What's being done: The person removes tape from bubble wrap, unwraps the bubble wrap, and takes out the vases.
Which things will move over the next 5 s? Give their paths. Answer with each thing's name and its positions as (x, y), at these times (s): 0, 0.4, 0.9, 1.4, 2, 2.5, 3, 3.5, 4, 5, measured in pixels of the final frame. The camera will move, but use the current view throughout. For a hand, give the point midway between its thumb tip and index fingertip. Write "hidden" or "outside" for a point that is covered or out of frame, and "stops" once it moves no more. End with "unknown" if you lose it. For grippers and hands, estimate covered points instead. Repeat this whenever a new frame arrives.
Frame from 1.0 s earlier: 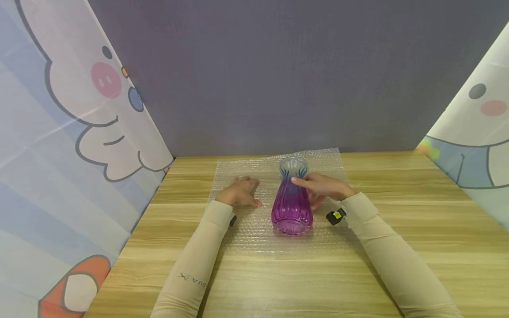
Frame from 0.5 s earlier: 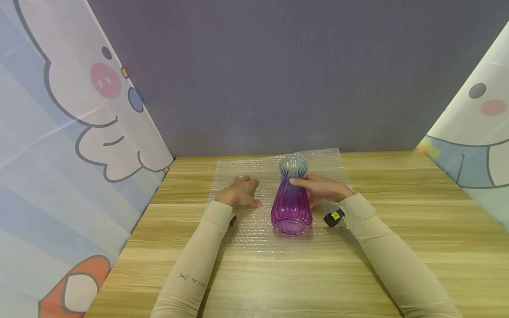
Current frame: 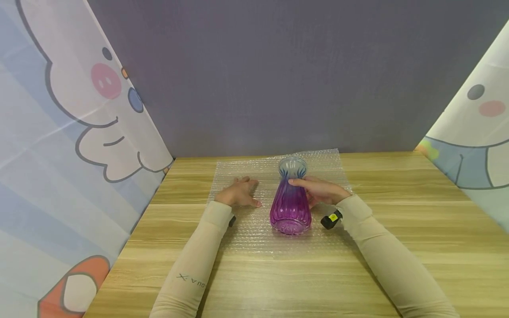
blue and purple glass vase: (291, 198) (291, 198) (291, 198) (291, 198) (292, 196) (294, 192) (295, 187) (296, 184) (300, 181) (302, 179)
right hand: (290, 186) (289, 188) (289, 189) (289, 187) (289, 184) (292, 180) (296, 172) (298, 170) stops

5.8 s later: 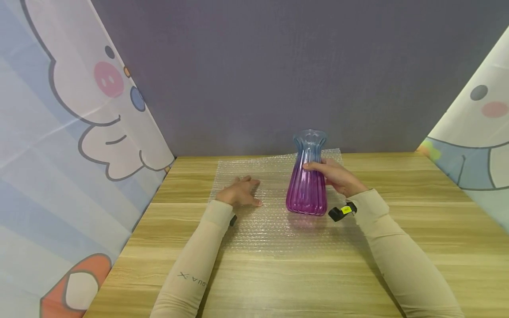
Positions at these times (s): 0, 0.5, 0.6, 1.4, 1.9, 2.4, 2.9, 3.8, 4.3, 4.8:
blue and purple glass vase: (308, 175) (311, 174) (311, 174) (317, 169) (319, 168) (322, 166) (325, 165) (327, 163) (330, 160) (333, 159)
right hand: (307, 167) (311, 164) (311, 164) (320, 158) (322, 158) (324, 156) (326, 156) (329, 155) (332, 153) (335, 152)

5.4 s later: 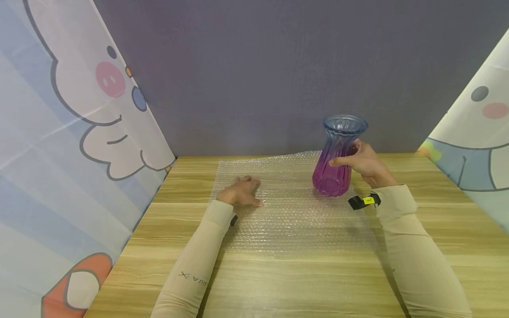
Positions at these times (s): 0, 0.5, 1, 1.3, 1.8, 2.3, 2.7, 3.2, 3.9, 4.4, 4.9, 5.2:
blue and purple glass vase: (337, 157) (340, 155) (342, 154) (343, 154) (344, 153) (347, 153) (350, 151) (352, 151) (356, 151) (360, 151) (364, 151) (366, 151)
right hand: (339, 153) (340, 152) (344, 152) (345, 152) (346, 152) (350, 151) (352, 150) (354, 150) (357, 150) (359, 150) (363, 149) (364, 150)

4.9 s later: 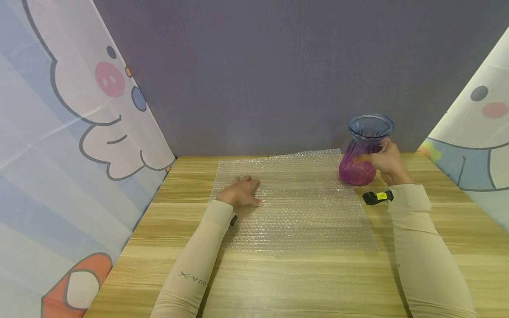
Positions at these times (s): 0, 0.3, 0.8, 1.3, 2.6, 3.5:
blue and purple glass vase: (363, 151) (366, 151) (370, 151) (374, 152) (379, 152) (378, 152)
right hand: (362, 149) (364, 150) (367, 151) (372, 151) (379, 146) unknown

